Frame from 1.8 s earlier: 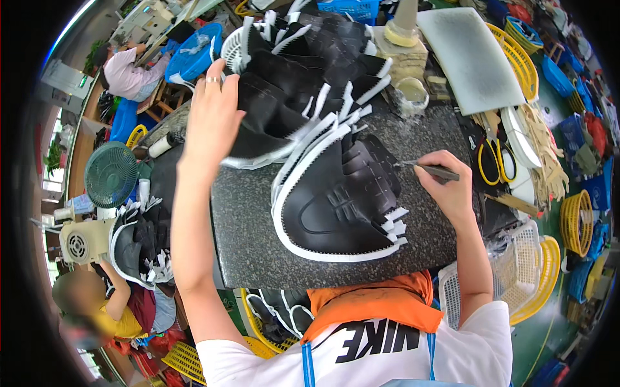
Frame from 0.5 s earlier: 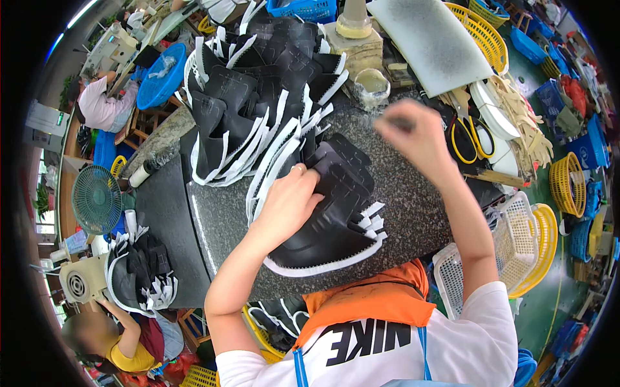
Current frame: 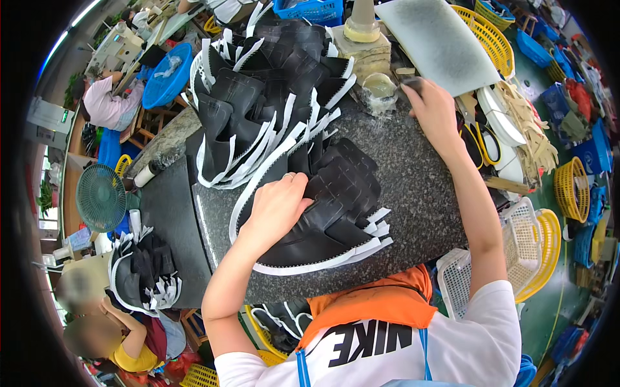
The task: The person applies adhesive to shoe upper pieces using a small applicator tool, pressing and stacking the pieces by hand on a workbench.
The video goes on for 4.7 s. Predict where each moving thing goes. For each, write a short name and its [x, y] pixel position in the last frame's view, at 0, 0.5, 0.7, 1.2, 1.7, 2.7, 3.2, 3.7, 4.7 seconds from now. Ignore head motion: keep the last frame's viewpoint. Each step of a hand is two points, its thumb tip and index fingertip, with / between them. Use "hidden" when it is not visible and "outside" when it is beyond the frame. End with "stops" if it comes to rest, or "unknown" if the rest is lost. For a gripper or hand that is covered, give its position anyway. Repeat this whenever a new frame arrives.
flat grey glue applicator: [411, 85] [365, 190] [368, 187] [432, 150] [410, 158] [380, 176] [362, 179] [393, 98] [400, 91]
black shoe upper with white trim: [305, 218] [305, 222] [305, 218] [287, 230] [220, 141] [220, 141] [220, 141] [220, 141] hidden
black shoe upper with white trim: hidden hidden hidden hidden [326, 205] [321, 222] [320, 223] [293, 235] [213, 148]
left hand: [305, 205]/[301, 185] [310, 206]/[315, 176] [311, 204]/[316, 174] [263, 230]/[249, 220] [332, 195]/[329, 160] [310, 213]/[307, 197] [310, 212]/[311, 200] [278, 249]/[272, 244] [338, 185]/[327, 170]
right hand: [402, 92]/[405, 92] [360, 190]/[366, 179] [359, 188]/[368, 178] [416, 151]/[418, 147] [392, 162]/[397, 158] [366, 181]/[372, 171] [356, 182]/[358, 171] [386, 102]/[392, 100] [405, 101]/[400, 87]

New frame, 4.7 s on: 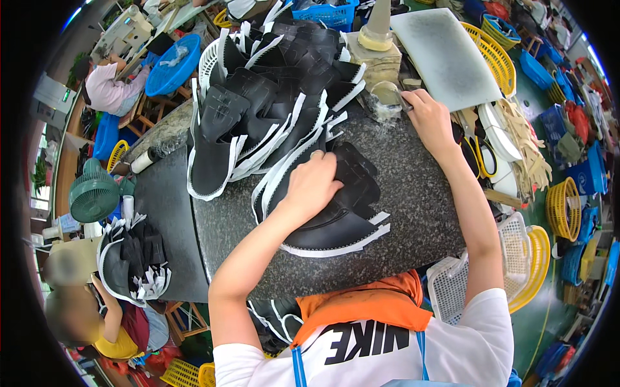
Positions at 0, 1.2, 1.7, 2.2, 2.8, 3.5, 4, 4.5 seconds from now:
flat grey glue applicator: [404, 99] [381, 153] [370, 155] [390, 87] [396, 81] stops
black shoe upper with white trim: [327, 198] [321, 197] [318, 200] [318, 200] [320, 205] [325, 193] [292, 241] [209, 127]
left hand: [336, 186]/[326, 170] [325, 185]/[320, 159] [320, 189]/[320, 156] [322, 182]/[321, 151] [324, 183]/[316, 177] [333, 174]/[330, 147] [266, 251]/[242, 241] [241, 176]/[205, 144]
right hand: [407, 110]/[404, 95] [370, 159]/[379, 152] [364, 161]/[372, 153] [388, 85]/[401, 86] [327, 174]/[351, 169] [410, 139]/[413, 165] [403, 148]/[405, 171] [393, 146]/[396, 158]

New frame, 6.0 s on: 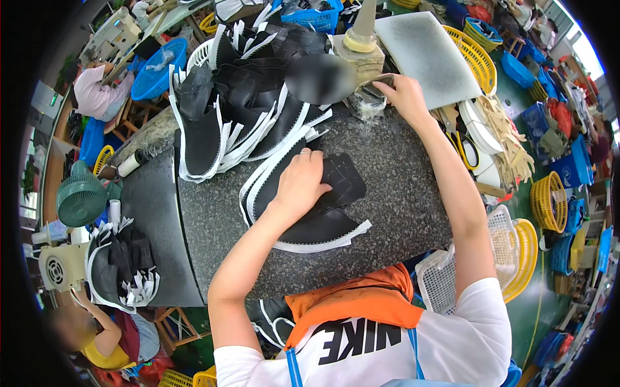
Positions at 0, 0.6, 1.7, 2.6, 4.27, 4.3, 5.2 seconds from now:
flat grey glue applicator: [379, 85] [389, 111] [350, 185] [368, 168] [363, 162] [364, 162] [385, 148]
black shoe upper with white trim: [308, 198] [308, 198] [308, 198] [244, 212] [269, 211] stops
left hand: [323, 187]/[317, 158] [317, 183]/[315, 164] [318, 186]/[315, 165] [258, 217]/[263, 206] [287, 202]/[291, 193] [285, 203]/[289, 194] [289, 194]/[289, 192]
right hand: [374, 82]/[377, 82] [394, 101]/[391, 104] [348, 182]/[361, 175] [355, 174]/[369, 167] [344, 174]/[357, 169] [346, 172]/[360, 167] [373, 151]/[385, 150]

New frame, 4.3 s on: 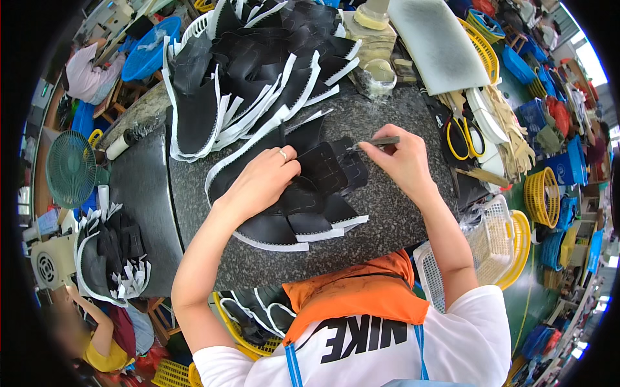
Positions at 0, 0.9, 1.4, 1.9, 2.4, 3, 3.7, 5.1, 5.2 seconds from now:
flat grey glue applicator: [378, 142] [401, 130] [409, 128] [369, 156] [372, 156] [395, 66] [386, 61] stops
black shoe upper with white trim: [269, 192] [268, 194] [197, 90] [198, 98] [196, 96] [196, 96] hidden hidden hidden
black shoe upper with white trim: [313, 184] [308, 183] [205, 92] [205, 101] [204, 103] hidden hidden hidden hidden
black shoe upper with white trim: hidden hidden [305, 178] [305, 178] [305, 178] [246, 135] [198, 108] [203, 114] [203, 114]
stack of black shoe uppers: [113, 255] [113, 255] [113, 255] [113, 255] [113, 255] [113, 255] [113, 255] [159, 267] [171, 264]
black shoe upper with white trim: hidden hidden hidden hidden hidden hidden [99, 274] [149, 271] [162, 268]
left hand: [287, 183]/[293, 173] [293, 174]/[293, 171] [183, 83]/[167, 65] [197, 89]/[188, 74] [311, 211]/[317, 182] [203, 213]/[202, 175] [238, 163]/[206, 132] [212, 290]/[195, 297] [237, 289]/[217, 291]
right hand: [356, 152]/[369, 148] [385, 132]/[397, 131] [393, 128]/[401, 128] [358, 160]/[368, 156] [359, 162]/[370, 156] [394, 59]/[406, 63] [388, 91]/[389, 87] [152, 253]/[140, 236] [171, 245]/[154, 228]

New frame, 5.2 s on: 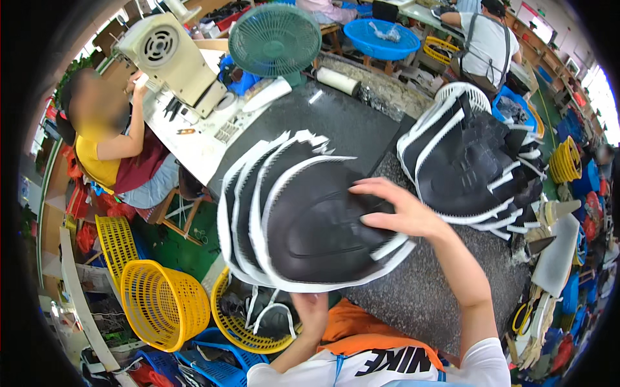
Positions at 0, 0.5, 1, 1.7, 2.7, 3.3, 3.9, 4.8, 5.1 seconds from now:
flat grey glue applicator: [538, 246] [538, 246] [538, 246] [538, 246] [531, 252] [505, 279] [503, 282] [502, 273] [509, 266]
stack of black shoe uppers: [305, 215] [325, 216] [344, 209] stops
smaller stack of black shoe uppers: hidden [375, 217] [351, 207] [444, 279] stops
black shoe upper with white trim: [329, 223] [393, 226] [368, 215] [468, 290] [447, 288] [447, 288] [447, 288] [423, 293] [415, 293]
left hand: [324, 285]/[302, 268] [262, 201]/[261, 180] [293, 215]/[270, 159] [426, 268]/[450, 231] [466, 270]/[482, 255] [456, 283]/[475, 262] [457, 282]/[473, 265] [437, 281]/[477, 254] [438, 275]/[471, 248]
right hand: [363, 219]/[353, 187] [373, 258]/[387, 210] [311, 282]/[308, 252] [474, 307]/[491, 287] [525, 260]/[529, 256] [491, 282]/[496, 277] [491, 281]/[496, 279] [492, 273]/[496, 272] [501, 266]/[504, 266]

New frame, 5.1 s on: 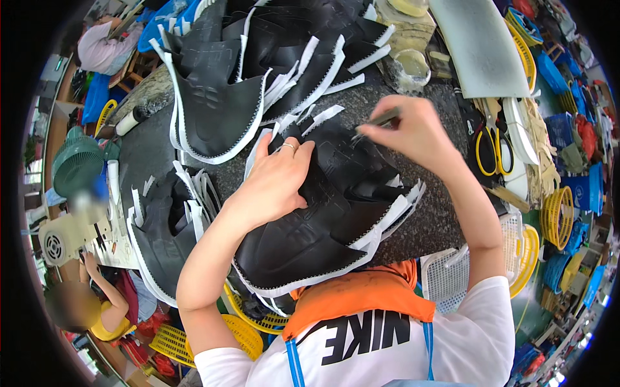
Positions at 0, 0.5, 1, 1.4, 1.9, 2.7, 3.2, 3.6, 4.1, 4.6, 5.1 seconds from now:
flat grey glue applicator: [378, 122] [430, 97] [450, 95] [426, 55] [429, 110] [405, 138] [397, 147] [396, 151] [410, 141] [437, 117] [431, 87]
black shoe upper with white trim: [302, 227] [307, 221] [123, 127] [148, 118] [148, 118] [148, 118] [148, 118] [148, 118] [148, 118] [148, 118] hidden
black shoe upper with white trim: hidden hidden [331, 192] [331, 192] [333, 200] [329, 207] [311, 227] [313, 228] [315, 219] [246, 187] [130, 119]
left hand: [297, 201]/[309, 142] [294, 215]/[282, 182] [95, 116]/[77, 96] [332, 202]/[319, 151] [342, 185]/[325, 147] [338, 189]/[322, 152] [321, 216]/[314, 193] [322, 214]/[331, 187] [330, 208]/[344, 180] [220, 215]/[203, 195] [274, 132]/[271, 91]
right hand: [366, 131]/[377, 124] [414, 97]/[419, 98] [423, 93]/[428, 95] [424, 56]/[431, 57] [417, 106]/[416, 111] [390, 147]/[401, 146] [378, 159]/[390, 158] [380, 160]/[391, 157] [396, 149]/[405, 147] [434, 111]/[432, 115] [427, 84]/[430, 93]

